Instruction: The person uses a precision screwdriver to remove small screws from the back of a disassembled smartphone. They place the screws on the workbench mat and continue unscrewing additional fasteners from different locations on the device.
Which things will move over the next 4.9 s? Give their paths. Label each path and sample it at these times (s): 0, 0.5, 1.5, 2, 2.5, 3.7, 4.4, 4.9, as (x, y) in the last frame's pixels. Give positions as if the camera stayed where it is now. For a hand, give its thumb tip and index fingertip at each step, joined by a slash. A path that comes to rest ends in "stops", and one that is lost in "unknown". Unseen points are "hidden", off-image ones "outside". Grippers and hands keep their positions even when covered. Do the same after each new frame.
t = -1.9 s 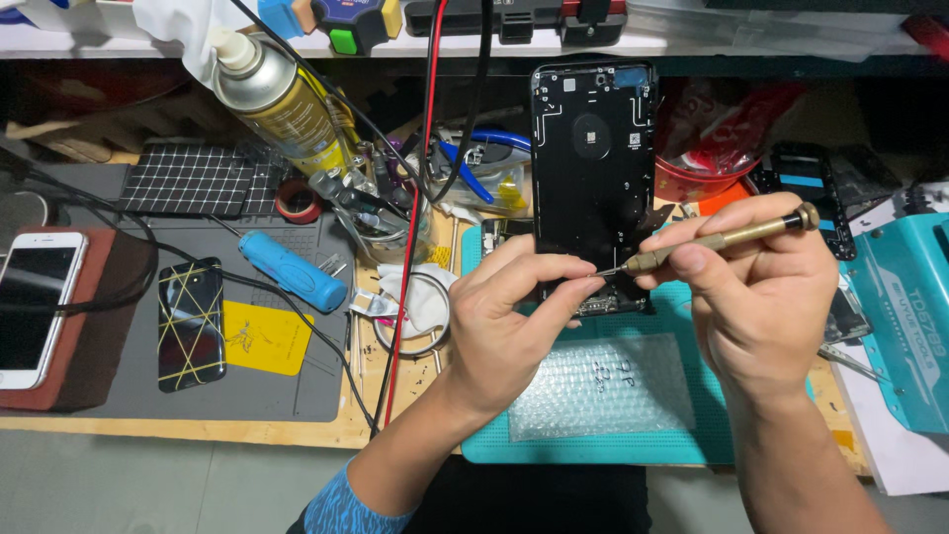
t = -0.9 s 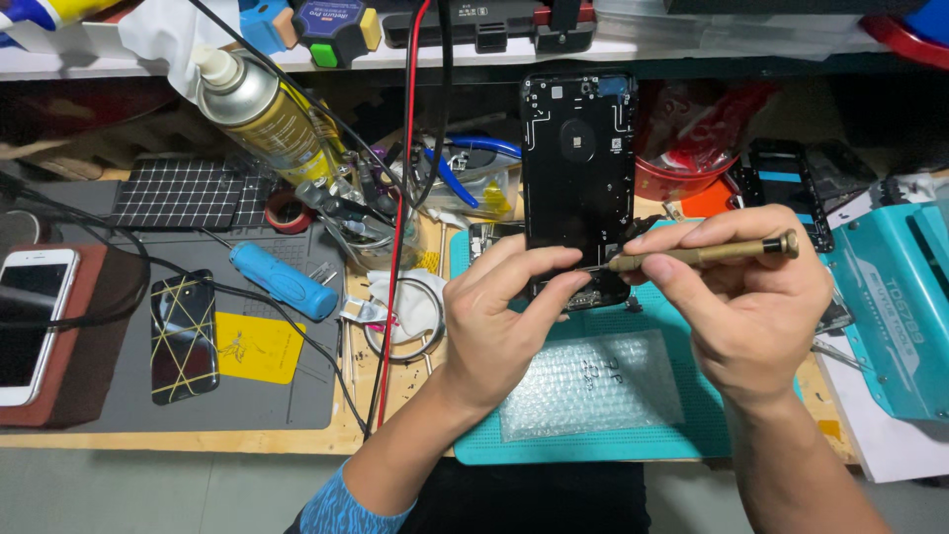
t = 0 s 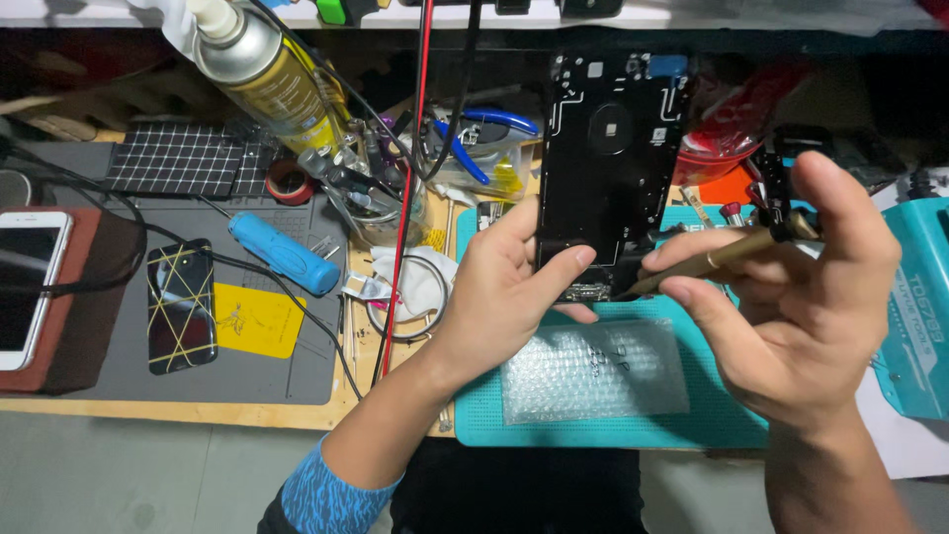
black smartphone rear housing: (608, 178) (632, 182) (639, 188) (639, 186) (633, 185) (609, 194) (589, 183) (595, 185)
brass precision screwdriver: (718, 255) (686, 261) (655, 265) (642, 259) (629, 251) (609, 238) (602, 241) (603, 232)
left hand: (586, 253)/(593, 211) (591, 261)/(605, 241) (592, 265)/(602, 253) (589, 264)/(603, 247) (591, 260)/(610, 241) (582, 256)/(600, 233) (572, 243)/(585, 222) (574, 239)/(583, 221)
right hand: (678, 276)/(799, 170) (649, 287)/(724, 192) (619, 297)/(679, 201) (615, 288)/(665, 191) (593, 281)/(637, 176) (599, 251)/(606, 169) stops

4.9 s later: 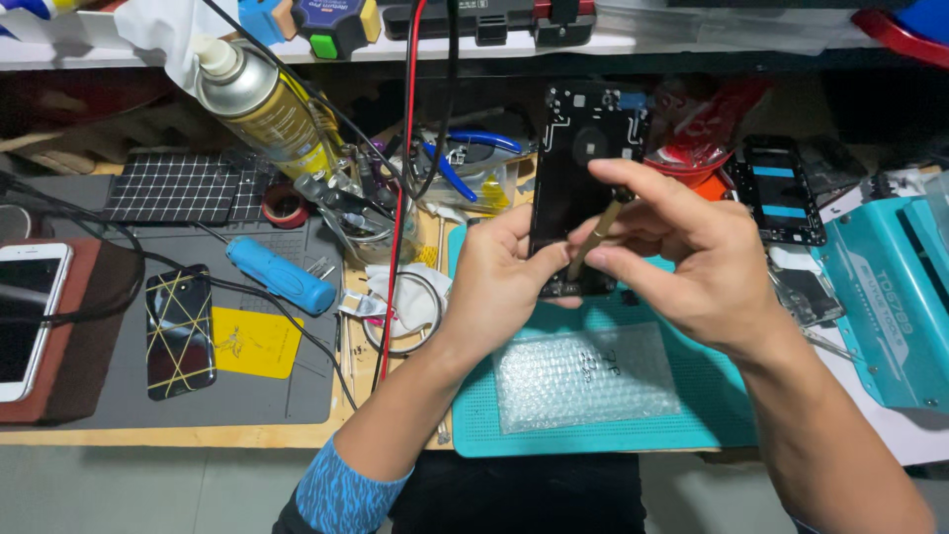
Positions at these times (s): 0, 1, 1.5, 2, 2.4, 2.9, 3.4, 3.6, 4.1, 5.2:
black smartphone rear housing: (587, 190) (598, 182) (583, 180) (578, 182) (581, 180) (594, 176) (590, 172) (588, 173) (582, 174) (566, 167)
brass precision screwdriver: (598, 233) (714, 252) (715, 248) (713, 246) (714, 243) (718, 237) (710, 245) (712, 241) (671, 255) (725, 227)
left hand: (569, 243)/(577, 225) (590, 243)/(546, 153) (578, 236)/(601, 217) (572, 236)/(595, 222) (576, 237)/(599, 224) (589, 237)/(617, 228) (584, 233)/(610, 222) (584, 231)/(610, 222) (581, 231)/(605, 220) (565, 227)/(589, 213)
right hand: (600, 250)/(596, 172) (698, 270)/(712, 247) (695, 266)/(704, 248) (691, 261)/(704, 245) (692, 256)/(705, 242) (693, 250)/(706, 235) (687, 260)/(700, 246) (688, 259)/(701, 244) (667, 277)/(661, 258) (723, 216)/(698, 238)

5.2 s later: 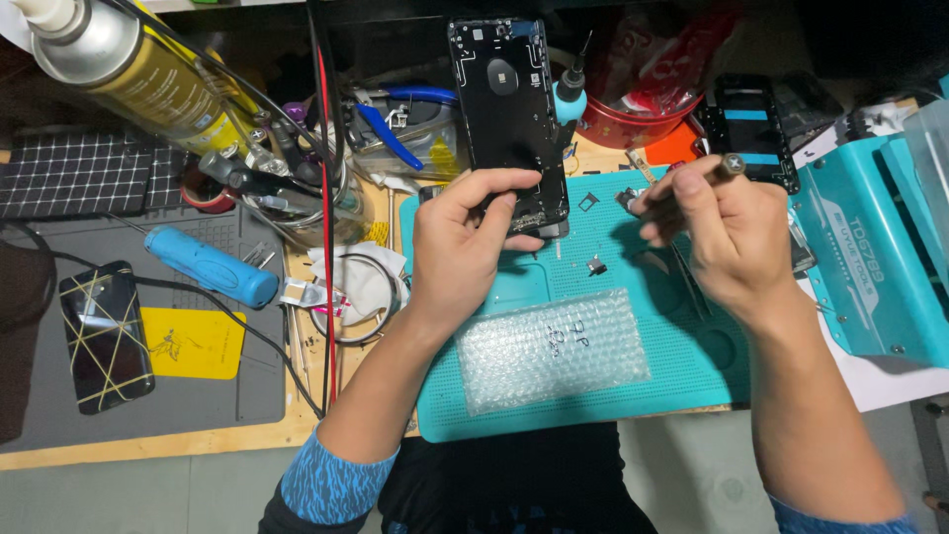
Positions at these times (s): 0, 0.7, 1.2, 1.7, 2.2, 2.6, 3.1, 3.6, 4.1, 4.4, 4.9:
black smartphone rear housing: (509, 126) (509, 128) (509, 129) (509, 130) (510, 133) (513, 134) (513, 134) (522, 152) (532, 157) (503, 181) (486, 171)
brass precision screwdriver: (687, 184) (678, 194) (659, 204) (659, 191) (667, 193) (667, 197) (667, 198) (703, 199) (688, 205) (672, 179) (650, 186)
right hand: (683, 171)/(659, 198) (648, 209)/(648, 196) (631, 222)/(635, 208) (635, 211)/(642, 205) (645, 204)/(647, 194) (641, 208)/(645, 200) (641, 209)/(644, 201) (688, 203)/(687, 188) (679, 213)/(685, 190) (660, 185)/(659, 178) (638, 191)/(636, 187)

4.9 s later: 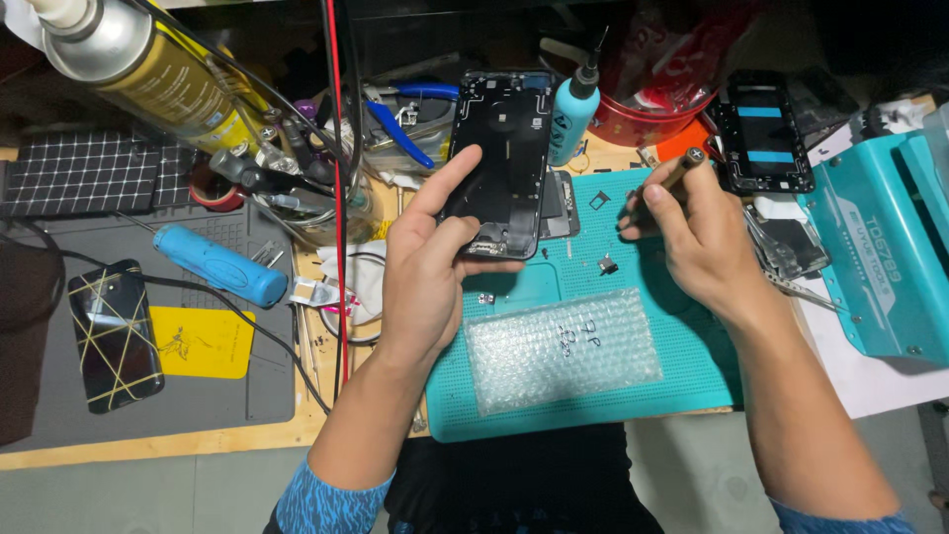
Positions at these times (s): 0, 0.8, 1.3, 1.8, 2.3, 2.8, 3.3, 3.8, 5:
black smartphone rear housing: (500, 165) (503, 139) (500, 129) (503, 126) (503, 125) (502, 125) (500, 128) (516, 130) (547, 158)
brass precision screwdriver: (666, 181) (684, 183) (676, 200) (636, 226) (683, 208) (650, 212) (659, 212) (672, 195) (676, 176)
left hand: (472, 224)/(482, 150) (498, 212)/(490, 149) (510, 210)/(512, 168) (513, 207)/(511, 162) (513, 207)/(513, 160) (512, 210)/(513, 163) (509, 211)/(507, 164) (522, 214)/(505, 151) (541, 237)/(528, 199)
right hand: (654, 186)/(651, 182) (659, 202)/(669, 187) (647, 220)/(654, 207) (635, 242)/(636, 234) (671, 222)/(681, 222) (646, 220)/(652, 228) (650, 225)/(661, 221) (648, 208)/(649, 201) (646, 183)/(667, 148)

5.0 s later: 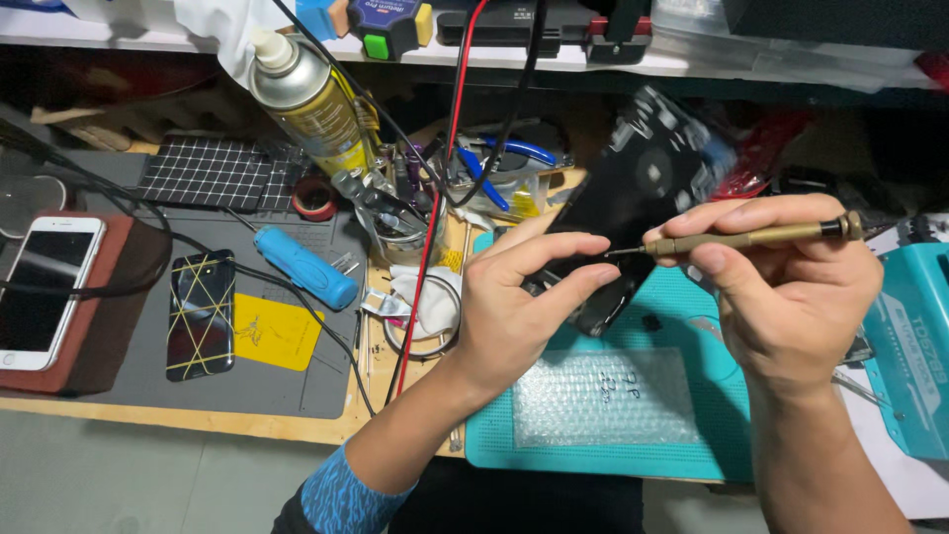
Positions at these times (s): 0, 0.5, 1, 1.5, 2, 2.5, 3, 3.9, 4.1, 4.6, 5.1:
black smartphone rear housing: (623, 211) (633, 231) (631, 230) (630, 232) (629, 229) (613, 244) (638, 220) (665, 226) (666, 227) (660, 226) (656, 224)
brass precision screwdriver: (738, 240) (736, 252) (739, 271) (734, 274) (737, 272) (781, 278) (715, 324) (706, 320) (704, 320) (695, 315) (684, 309)
left hand: (608, 277)/(600, 243) (604, 278)/(601, 259) (602, 280)/(594, 259) (606, 281)/(594, 260) (604, 280)/(596, 252) (568, 272)/(562, 210) (593, 276)/(608, 226) (601, 292)/(621, 239) (600, 295)/(619, 240) (595, 291)/(618, 241) (594, 289)/(615, 238)
right hand: (710, 244)/(733, 216) (697, 258)/(723, 242) (696, 273)/(724, 252) (693, 276)/(726, 254) (695, 272)/(728, 249) (735, 274)/(778, 243) (680, 333)/(776, 254) (664, 331)/(739, 256) (665, 332)/(738, 258) (659, 332)/(722, 255) (650, 327)/(704, 245)

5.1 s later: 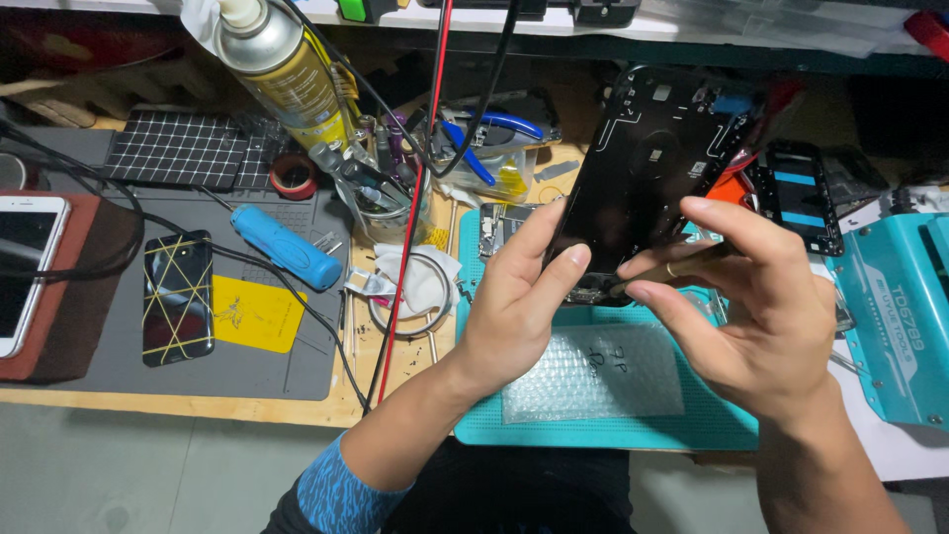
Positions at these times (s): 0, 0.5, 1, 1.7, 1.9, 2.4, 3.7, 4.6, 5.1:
black smartphone rear housing: (645, 184) (626, 188) (617, 189) (588, 174) (595, 179) (596, 175) (573, 168) (566, 198) (606, 292)
brass precision screwdriver: (673, 267) (646, 250) (636, 234) (619, 226) (624, 218) (618, 223) (611, 231) (707, 198) (710, 223)
left hand: (583, 251)/(604, 199) (576, 249)/(594, 197) (571, 241)/(588, 190) (553, 222)/(565, 177) (558, 225)/(567, 179) (557, 222)/(567, 175) (539, 217)/(545, 171) (600, 226)/(607, 210) (597, 220)/(601, 209)
right hand: (639, 288)/(693, 201) (615, 279)/(655, 185) (619, 260)/(635, 172) (623, 237)/(628, 160) (608, 238)/(617, 159) (605, 230)/(614, 159) (613, 241)/(629, 143) (670, 200)/(665, 200) (682, 236)/(691, 246)

